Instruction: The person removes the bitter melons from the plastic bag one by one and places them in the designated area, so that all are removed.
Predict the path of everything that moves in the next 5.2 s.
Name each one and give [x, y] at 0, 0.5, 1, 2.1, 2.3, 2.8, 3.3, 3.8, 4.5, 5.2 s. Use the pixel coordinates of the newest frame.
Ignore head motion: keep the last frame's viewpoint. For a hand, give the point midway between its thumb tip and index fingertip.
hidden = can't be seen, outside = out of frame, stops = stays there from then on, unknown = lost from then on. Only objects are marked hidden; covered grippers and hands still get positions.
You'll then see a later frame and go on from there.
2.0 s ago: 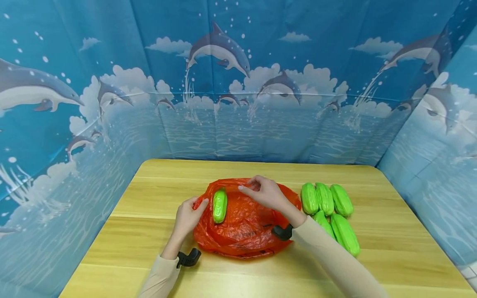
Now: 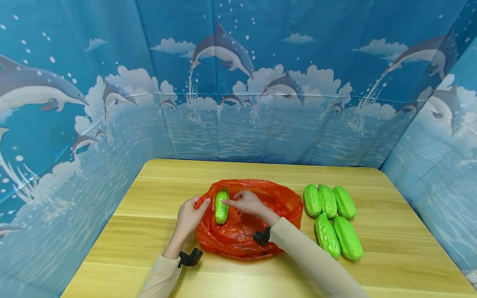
green bitter melon: [222, 207] [222, 207] [222, 207] [222, 208] [223, 208] [224, 208] [228, 207] [231, 207] [239, 203] [254, 196]
right hand: [236, 201] [234, 201] [231, 205] [230, 205] [230, 206] [231, 206] [235, 205] [239, 204] [248, 198] [262, 191]

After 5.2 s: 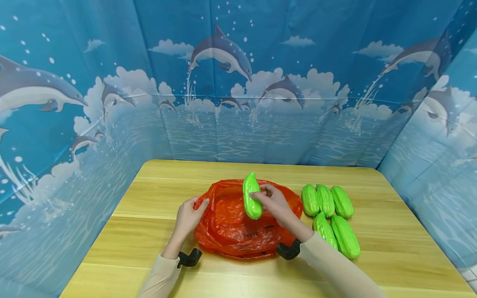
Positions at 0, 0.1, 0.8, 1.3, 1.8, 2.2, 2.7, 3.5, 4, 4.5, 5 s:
green bitter melon: [252, 196] [256, 195] [282, 189] [302, 186] [323, 188] [335, 192] [350, 202] [362, 222] [363, 230] [363, 236] [363, 236]
right hand: [260, 191] [264, 189] [291, 184] [313, 179] [335, 182] [347, 188] [361, 200] [375, 218] [376, 225] [373, 230] unknown

